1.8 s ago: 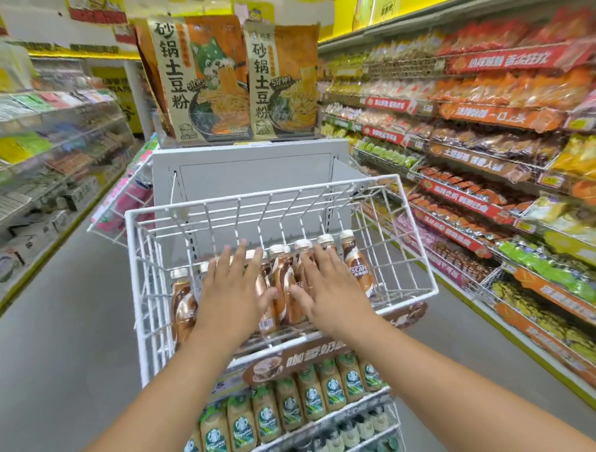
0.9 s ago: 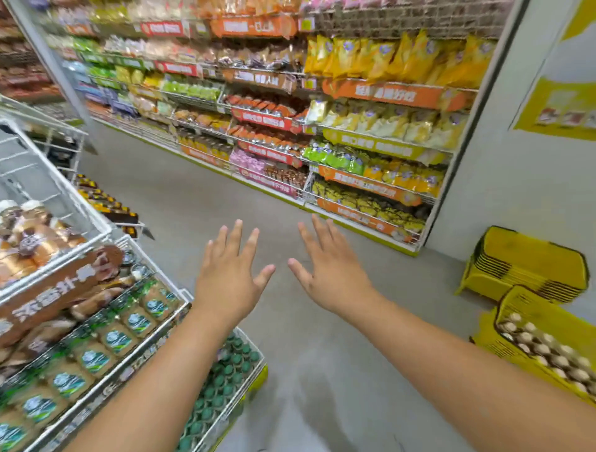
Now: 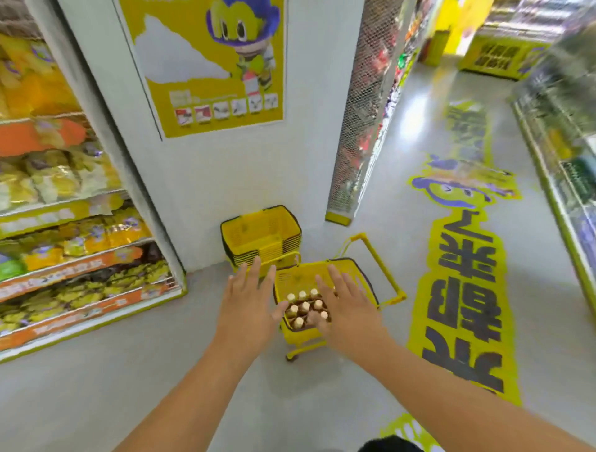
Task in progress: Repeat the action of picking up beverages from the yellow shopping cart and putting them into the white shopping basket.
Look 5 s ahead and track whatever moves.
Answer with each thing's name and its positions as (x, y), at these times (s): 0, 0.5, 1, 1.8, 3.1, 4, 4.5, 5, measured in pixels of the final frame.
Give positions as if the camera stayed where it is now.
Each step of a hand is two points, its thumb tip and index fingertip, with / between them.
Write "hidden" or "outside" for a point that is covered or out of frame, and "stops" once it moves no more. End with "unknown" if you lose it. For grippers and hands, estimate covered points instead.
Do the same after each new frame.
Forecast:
brown Nescafe coffee bottle: (292, 299) (292, 299) (292, 299) (293, 298) (296, 270) (308, 171) (304, 191) (267, 451)
brown Nescafe coffee bottle: (292, 300) (292, 300) (292, 300) (300, 298) (311, 266) (340, 167) (323, 165) (286, 291)
left hand: (288, 294)/(275, 259) (326, 250)/(313, 228) (315, 268)/(303, 257) (300, 299)/(291, 289) (303, 272)/(297, 267) (311, 167)/(298, 158) (302, 182)/(295, 166) (269, 431)/outside
right hand: (312, 309)/(320, 272) (346, 252)/(350, 230) (329, 266)/(327, 253) (302, 298)/(298, 289) (308, 269)/(310, 263) (338, 165)/(335, 155) (322, 160)/(320, 146) (294, 302)/(287, 286)

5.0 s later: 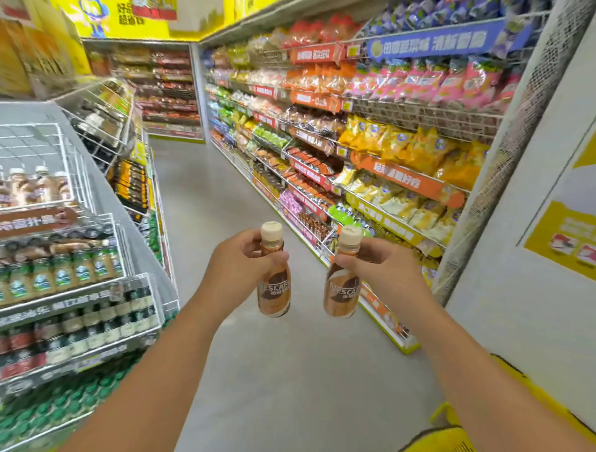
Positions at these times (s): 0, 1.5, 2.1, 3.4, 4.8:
brown Nescafe coffee bottle: (273, 271) outside outside outside outside
brown Nescafe coffee bottle: (344, 273) outside (48, 176) (87, 195) (60, 187)
left hand: (277, 255)/(271, 236) outside outside outside outside
right hand: (329, 259)/(331, 245) outside (26, 158)/(34, 163) (65, 175)/(82, 170) (8, 198)/(32, 180)

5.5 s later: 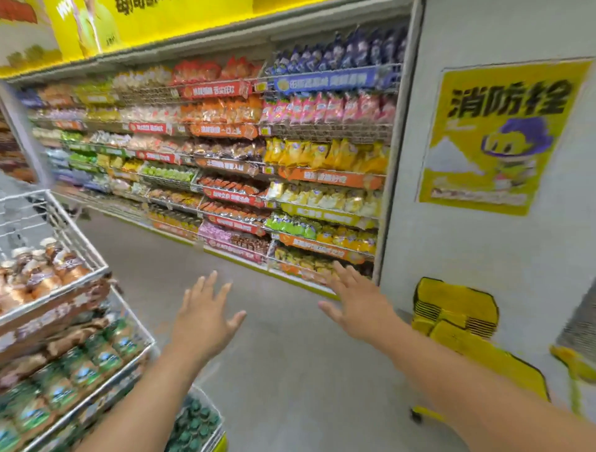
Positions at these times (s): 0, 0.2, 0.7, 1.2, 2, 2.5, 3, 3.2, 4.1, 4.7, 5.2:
brown Nescafe coffee bottle: hidden hidden (470, 368) (470, 368) (470, 368) (470, 368) (467, 369) (469, 364) (483, 315) (495, 224) (495, 201)
brown Nescafe coffee bottle: hidden hidden (484, 376) (484, 376) (484, 376) (484, 376) (482, 378) (483, 372) (506, 317) (534, 226) (539, 196)
left hand: (245, 305)/(229, 273) (332, 302)/(318, 269) (446, 291)/(438, 264) (485, 287)/(482, 266) (503, 318)/(495, 305) (476, 359)/(468, 349) (474, 372)/(471, 365) (475, 367)/(471, 363) (487, 316)/(484, 311) (498, 222)/(495, 217) (495, 196)/(492, 187)
right hand: (319, 299)/(325, 266) (396, 299)/(405, 269) (512, 303)/(530, 284) (532, 302)/(549, 290) (538, 324)/(542, 318) (491, 362)/(496, 359) (478, 376)/(481, 373) (479, 368)/(485, 374) (502, 319)/(506, 315) (530, 225)/(531, 223) (528, 194)/(530, 189)

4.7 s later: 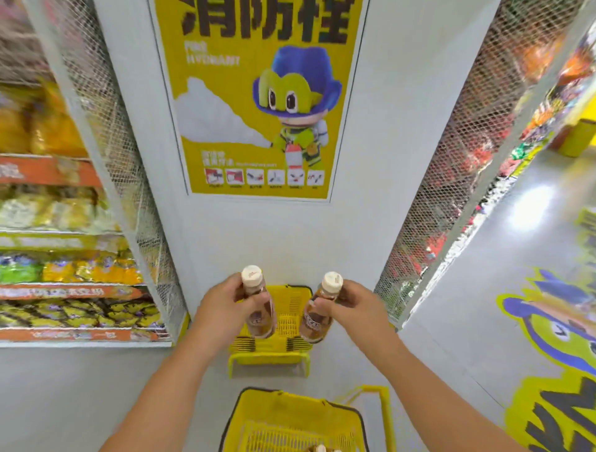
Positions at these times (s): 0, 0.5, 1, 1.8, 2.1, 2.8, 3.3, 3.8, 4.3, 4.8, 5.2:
brown Nescafe coffee bottle: (258, 303) (176, 367) hidden hidden hidden hidden hidden hidden hidden hidden hidden
brown Nescafe coffee bottle: (320, 308) (299, 319) hidden hidden hidden hidden hidden hidden hidden hidden hidden
left hand: (264, 295)/(259, 282) (187, 334)/(170, 306) unknown
right hand: (314, 306)/(318, 290) (282, 302)/(283, 290) unknown

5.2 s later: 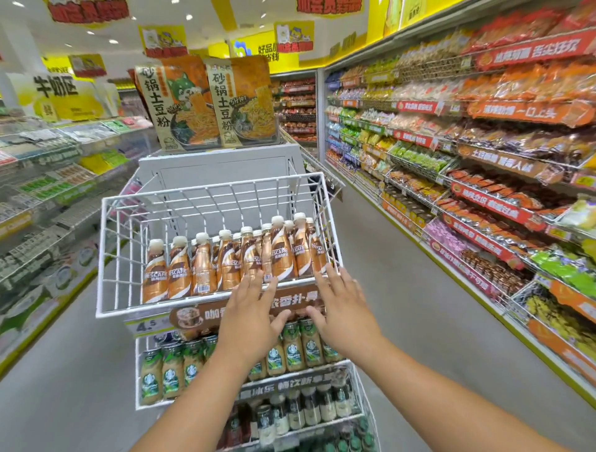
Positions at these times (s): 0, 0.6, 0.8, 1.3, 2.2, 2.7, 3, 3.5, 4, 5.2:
left hand: (289, 308)/(273, 273) outside/(436, 409) outside unknown
right hand: (310, 304)/(320, 269) outside outside unknown

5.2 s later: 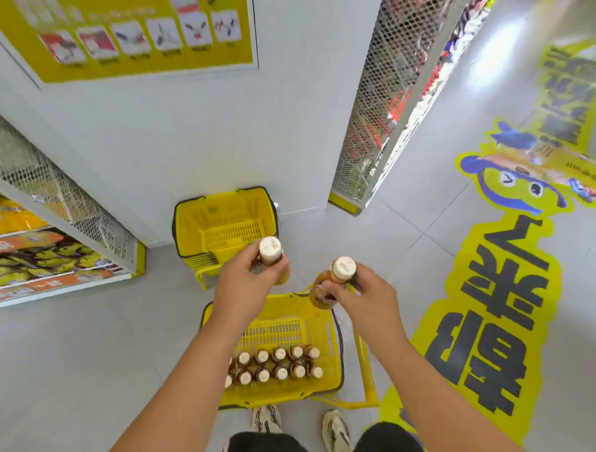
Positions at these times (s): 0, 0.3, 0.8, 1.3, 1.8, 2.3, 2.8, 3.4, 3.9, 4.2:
brown Nescafe coffee bottle: (274, 261) (269, 258) outside hidden hidden hidden hidden hidden hidden hidden
brown Nescafe coffee bottle: (332, 283) (364, 255) (271, 405) hidden hidden hidden hidden hidden hidden hidden
left hand: (287, 259)/(280, 244) (283, 248)/(274, 231) outside unknown
right hand: (325, 287)/(331, 269) (355, 259)/(361, 242) (217, 433)/(206, 413) unknown

